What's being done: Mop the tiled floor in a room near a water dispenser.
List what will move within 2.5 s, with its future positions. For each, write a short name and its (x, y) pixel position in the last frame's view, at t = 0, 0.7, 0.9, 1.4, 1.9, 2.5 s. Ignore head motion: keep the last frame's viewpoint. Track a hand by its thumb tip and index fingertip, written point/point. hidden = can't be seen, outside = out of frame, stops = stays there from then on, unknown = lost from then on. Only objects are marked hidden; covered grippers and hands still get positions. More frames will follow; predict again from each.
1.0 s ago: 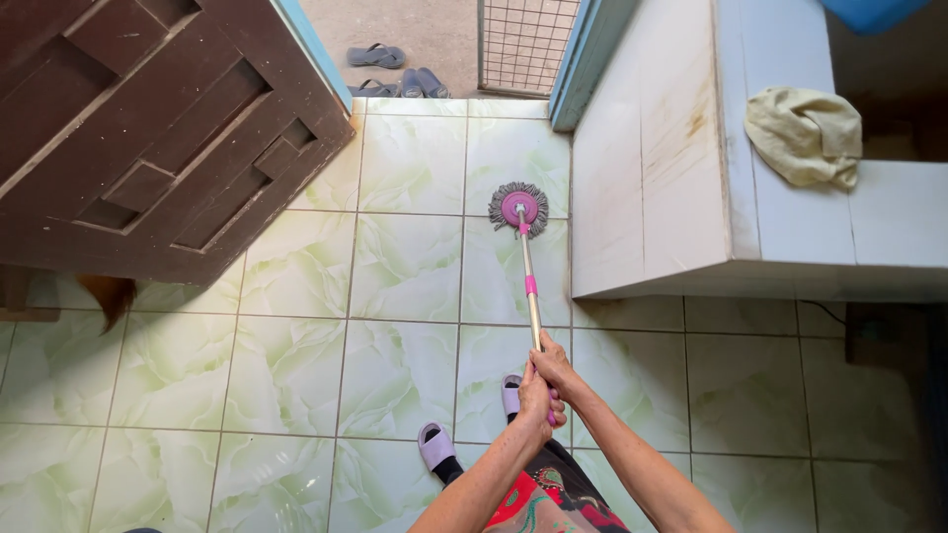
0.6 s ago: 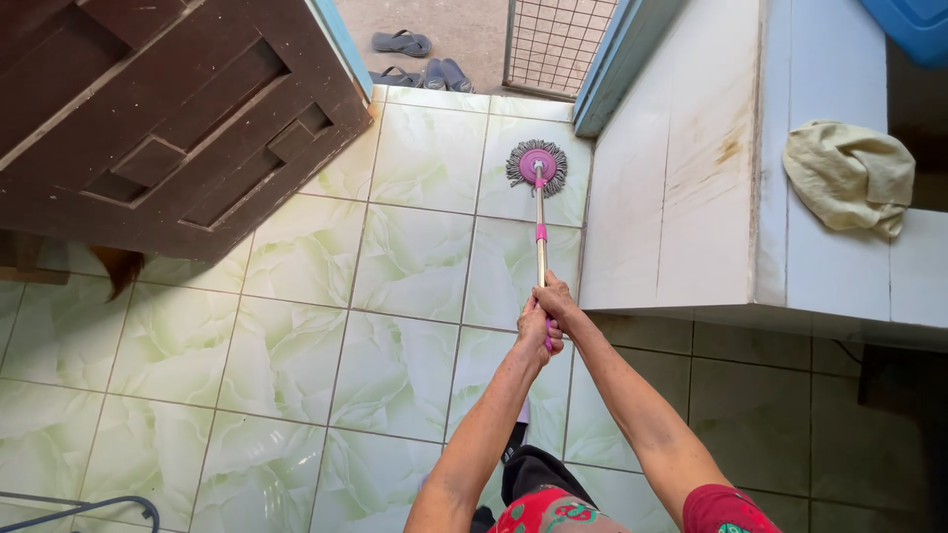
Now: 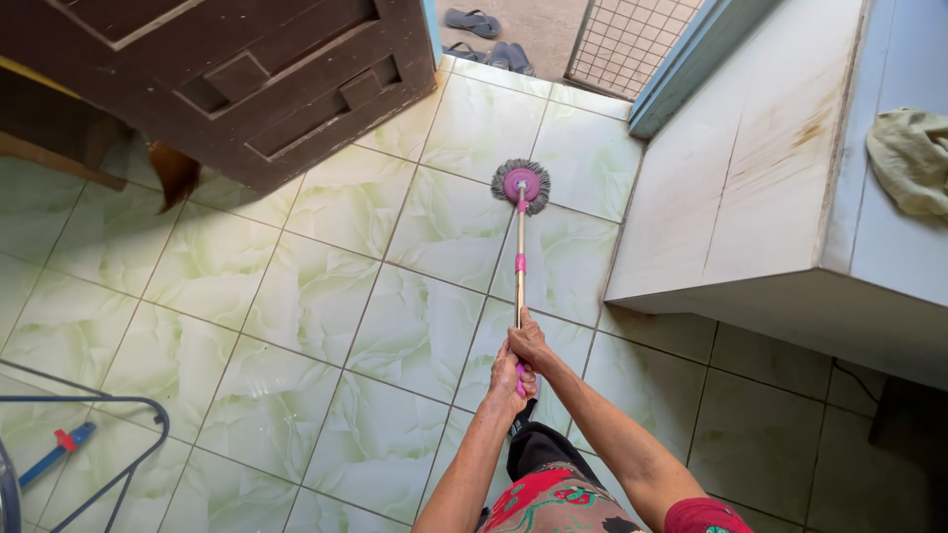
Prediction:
pink spin mop with metal handle: (520, 258) (457, 400) (458, 395) (449, 318) (438, 244) (426, 370)
left hand: (517, 340)/(519, 333) (470, 468)/(491, 475) (476, 457)/(479, 450) (473, 381)/(472, 368) (455, 307)/(466, 305) (480, 432)/(504, 439)
right hand: (512, 327)/(523, 304) (467, 485)/(474, 465) (473, 504)/(483, 465) (461, 397)/(474, 377) (462, 306)/(469, 292) (473, 458)/(470, 447)

